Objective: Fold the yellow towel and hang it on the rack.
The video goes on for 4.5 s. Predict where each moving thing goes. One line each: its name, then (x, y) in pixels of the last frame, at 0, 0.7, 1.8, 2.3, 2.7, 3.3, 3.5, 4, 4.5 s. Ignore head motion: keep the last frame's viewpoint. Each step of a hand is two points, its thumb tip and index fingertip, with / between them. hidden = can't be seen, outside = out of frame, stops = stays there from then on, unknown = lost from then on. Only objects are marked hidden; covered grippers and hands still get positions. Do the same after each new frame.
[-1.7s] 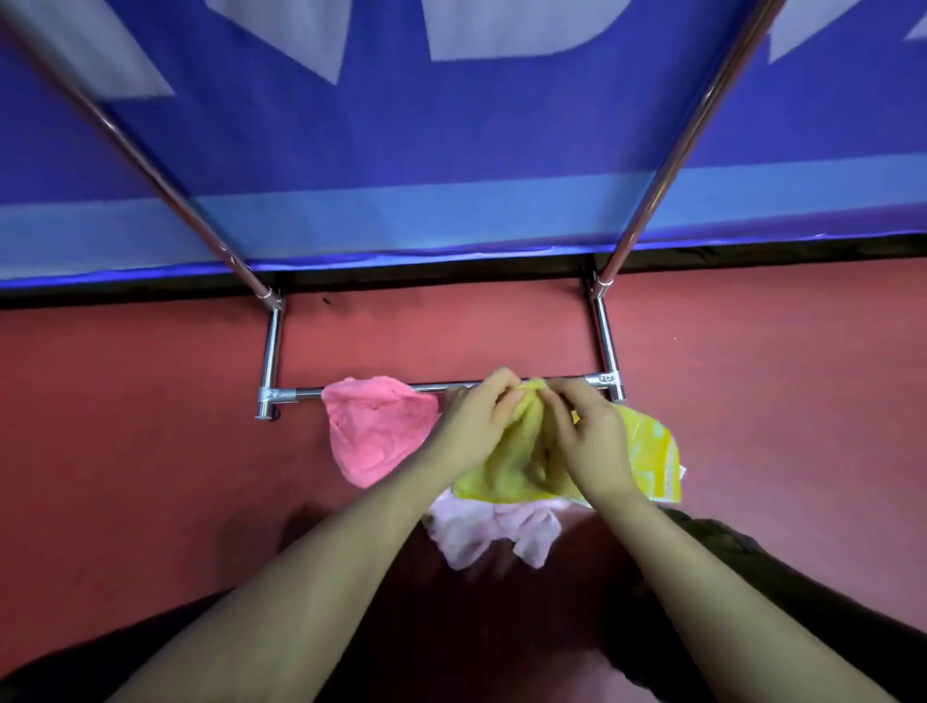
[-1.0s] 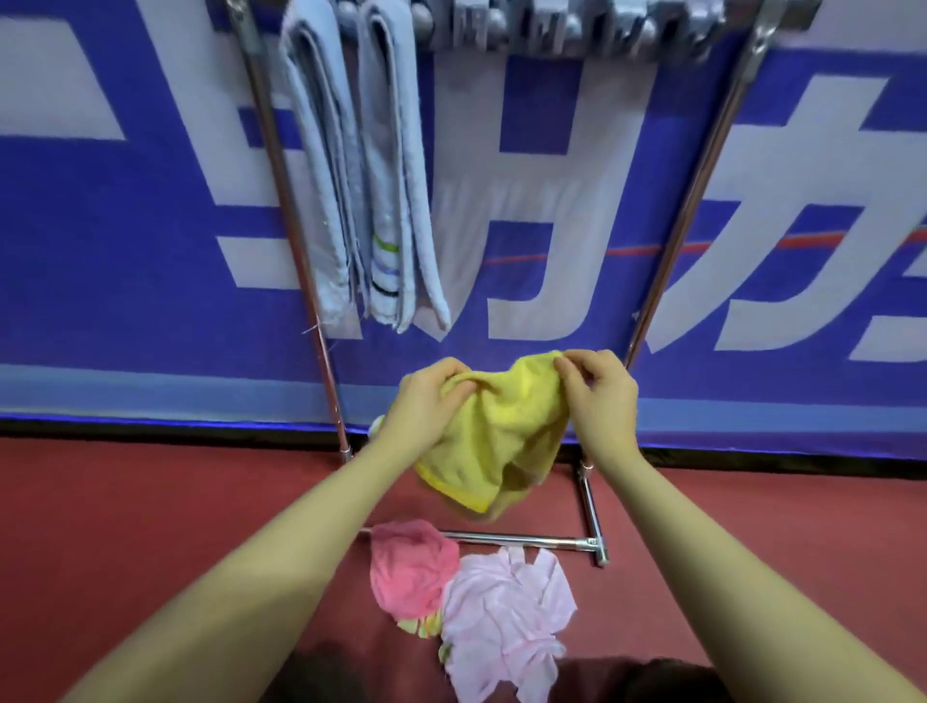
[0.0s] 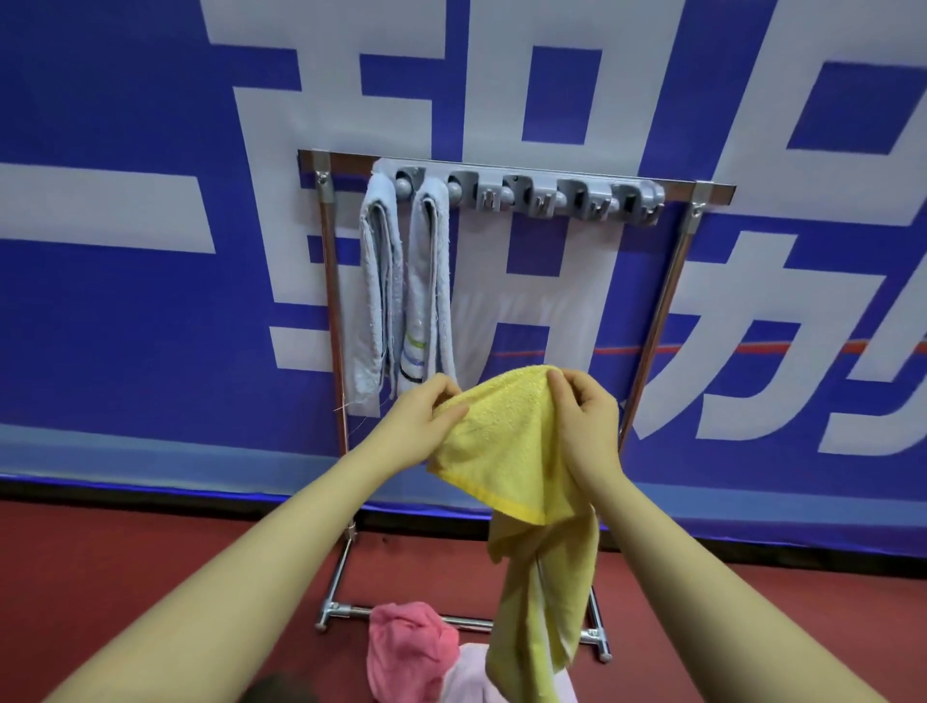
yellow towel: (533, 500) (482, 484) (536, 487) (475, 487) (494, 509) (503, 491) (483, 504) (494, 505) (526, 514)
left hand: (468, 407)/(463, 411) (521, 328)/(518, 329) (506, 302)/(501, 327) (491, 343)/(475, 338) (484, 361)/(482, 369) (436, 316)/(435, 342) (437, 339)/(435, 359) (489, 352)/(500, 338) (524, 358)/(522, 368)
right hand: (558, 371)/(540, 378) (476, 413)/(507, 395) (542, 358)/(548, 342) (560, 365)/(553, 367) (564, 356)/(554, 360) (570, 400)/(563, 404) (575, 396)/(565, 400) (534, 361)/(531, 361) (544, 366)/(540, 362)

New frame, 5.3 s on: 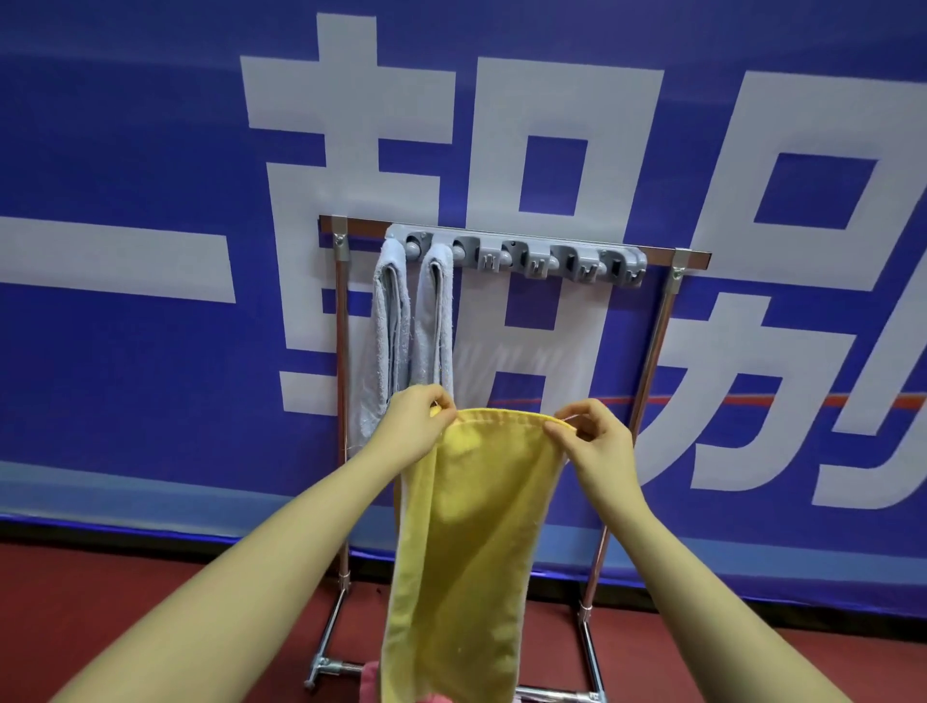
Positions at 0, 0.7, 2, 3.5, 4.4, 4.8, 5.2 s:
yellow towel: (463, 558) (499, 550) (524, 560) (523, 553) (521, 557) (523, 555) (509, 554)
left hand: (454, 406)/(456, 412) (497, 433)/(517, 410) (486, 433)/(472, 435) (482, 419)/(499, 400) (540, 428)/(540, 421) (542, 422)/(541, 409) (539, 411)/(523, 407)
right hand: (546, 422)/(552, 420) (532, 424)/(524, 418) (567, 411)/(556, 399) (588, 399)/(584, 396) (559, 415)/(554, 405) (546, 416)/(545, 411) (541, 424)/(538, 402)

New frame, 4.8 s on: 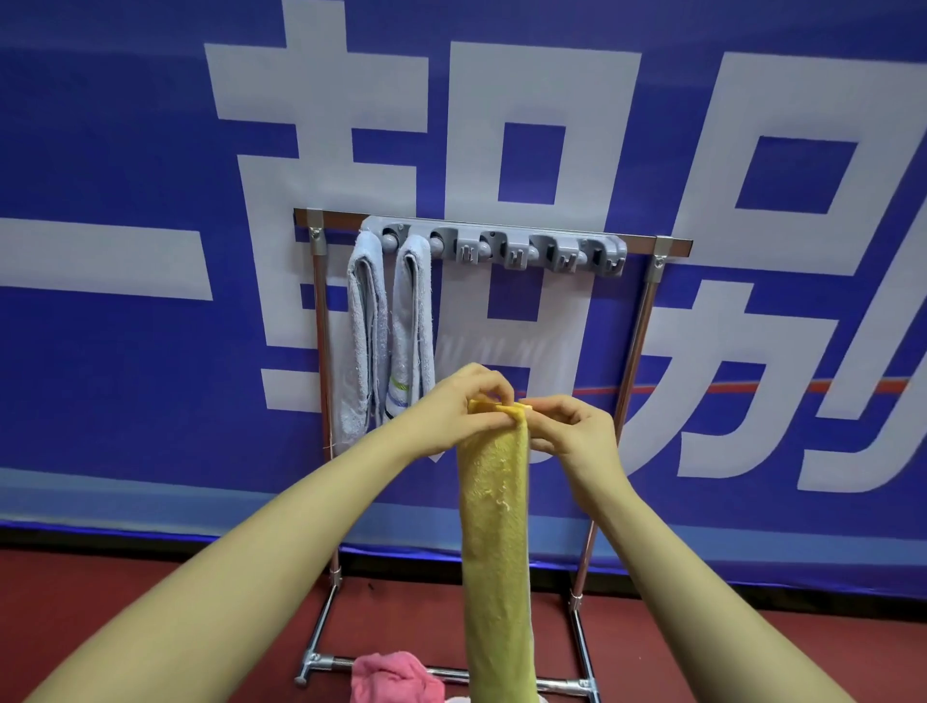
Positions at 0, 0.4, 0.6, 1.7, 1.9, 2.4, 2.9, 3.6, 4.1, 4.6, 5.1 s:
yellow towel: (495, 551) (482, 549) (476, 541) (525, 487) (492, 498) (460, 480) (508, 518) (505, 488) (495, 512) (490, 495) (496, 517)
left hand: (516, 415)/(515, 403) (513, 405)/(497, 401) (495, 393)/(490, 370) (513, 397)/(514, 399) (510, 371)/(510, 369) (464, 331)/(457, 338) (473, 367)/(463, 405) (514, 377)/(504, 375) (506, 371)/(482, 356) (499, 371)/(484, 348) (488, 386)/(474, 364)
right hand: (518, 409)/(518, 404) (514, 418)/(511, 395) (527, 397)/(524, 379) (592, 315)/(592, 308) (588, 358)/(586, 356) (491, 415)/(485, 425) (524, 375)/(525, 377) (558, 364)/(568, 333) (535, 382)/(557, 363) (541, 391)/(539, 392) (534, 390)/(530, 391)

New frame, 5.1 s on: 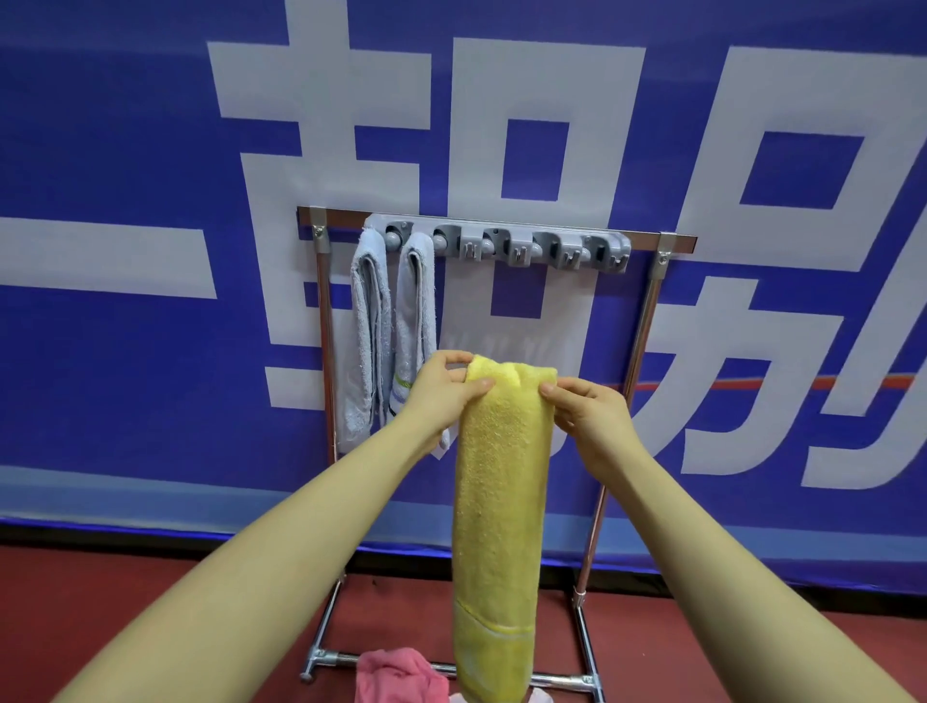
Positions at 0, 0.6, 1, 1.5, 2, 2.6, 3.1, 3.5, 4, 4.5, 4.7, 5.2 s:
yellow towel: (501, 515) (539, 511) (498, 502) (511, 510) (528, 500) (495, 504) (539, 524) (492, 501) (505, 497) (503, 494) (518, 503) (515, 521)
left hand: (492, 383)/(478, 362) (516, 399)/(512, 366) (514, 360)/(488, 331) (508, 363)/(499, 337) (515, 397)/(492, 333) (505, 364)/(505, 350) (522, 401)/(493, 352) (513, 372)/(517, 343) (478, 369)/(495, 338) (501, 387)/(502, 349) (506, 390)/(509, 360) (518, 379)/(508, 369)
right hand: (538, 387)/(535, 389) (552, 377)/(548, 368) (547, 379)/(565, 357) (538, 389)/(568, 346) (547, 376)/(557, 352) (546, 380)/(545, 370) (559, 373)/(556, 372) (561, 391)/(574, 401) (534, 375)/(536, 374) (535, 376)/(529, 374) (536, 379)/(528, 373) (528, 390)/(521, 359)

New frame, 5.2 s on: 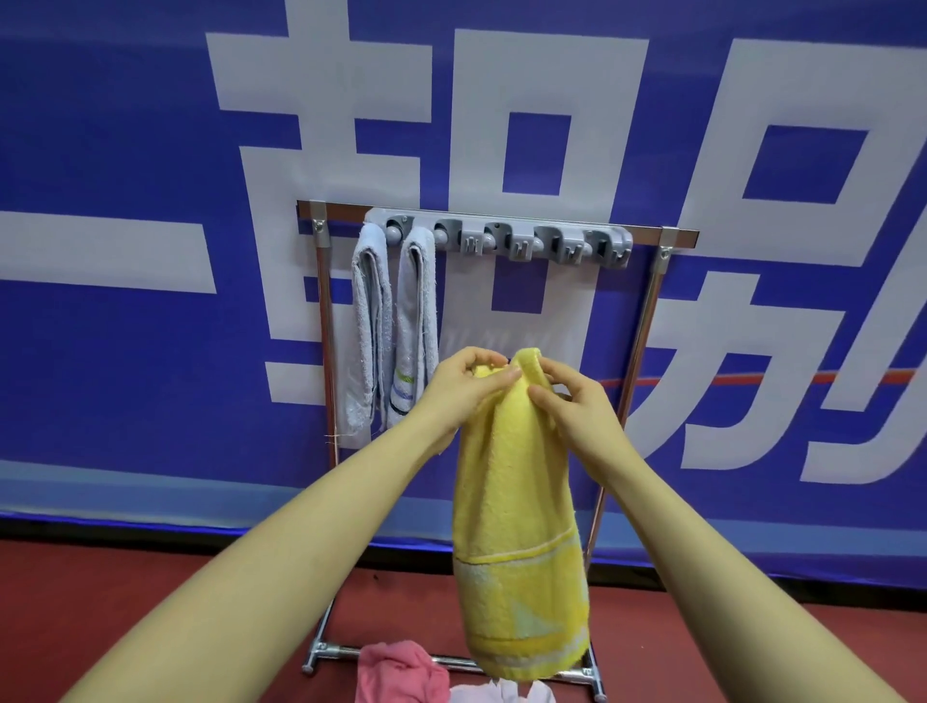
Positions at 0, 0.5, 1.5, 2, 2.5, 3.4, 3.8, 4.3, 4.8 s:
yellow towel: (517, 515) (485, 473) (489, 480) (462, 470) (453, 390) (442, 334) (441, 346) (450, 338) (452, 335)
left hand: (520, 373)/(510, 363) (502, 358)/(502, 329) (493, 383)/(506, 376) (502, 338)/(493, 358) (473, 257)/(476, 275) (460, 214)/(456, 225) (460, 227)/(461, 234) (429, 257)/(432, 252) (431, 315)/(435, 303)
right hand: (530, 385)/(523, 354) (538, 369)/(534, 376) (513, 357)/(514, 356) (528, 344)/(526, 351) (511, 261)/(506, 266) (486, 236)/(478, 259) (485, 257)/(485, 256) (485, 289)/(474, 248) (464, 312)/(474, 309)

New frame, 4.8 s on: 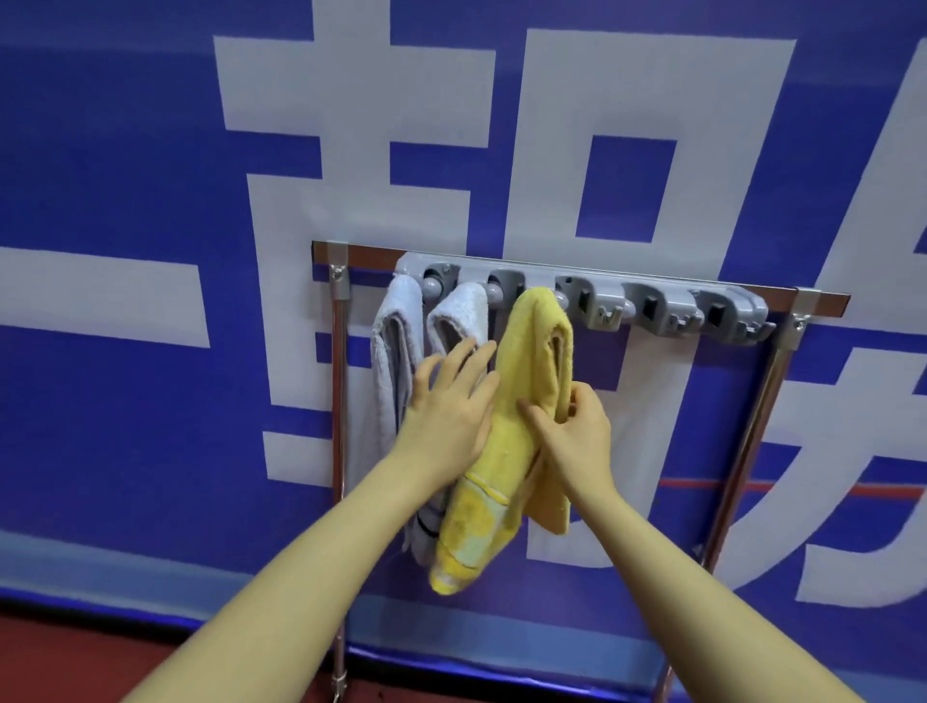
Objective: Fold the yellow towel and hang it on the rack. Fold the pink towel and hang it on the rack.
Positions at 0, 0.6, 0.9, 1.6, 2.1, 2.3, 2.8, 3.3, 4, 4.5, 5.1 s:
yellow towel: (510, 435) (552, 422) (534, 425) (548, 436) (557, 446) (558, 450) (529, 427) (523, 401) (518, 410) (524, 427) (524, 427)
left hand: (482, 408)/(486, 387) (580, 480)/(552, 432) (509, 468)/(511, 416) (530, 481)/(530, 455) (539, 483)/(527, 461) (551, 492)/(527, 460) (496, 475)/(500, 420) (504, 512)/(497, 484) (490, 576)/(488, 510) outside/(473, 633) outside
right hand: (527, 403)/(541, 399) (580, 413)/(568, 404) (551, 441)/(547, 420) (550, 457)/(550, 446) (571, 456)/(562, 447) (573, 458)/(564, 452) (576, 467)/(567, 449) (526, 492)/(514, 504) (510, 525)/(510, 527) (529, 686)/(530, 634) outside

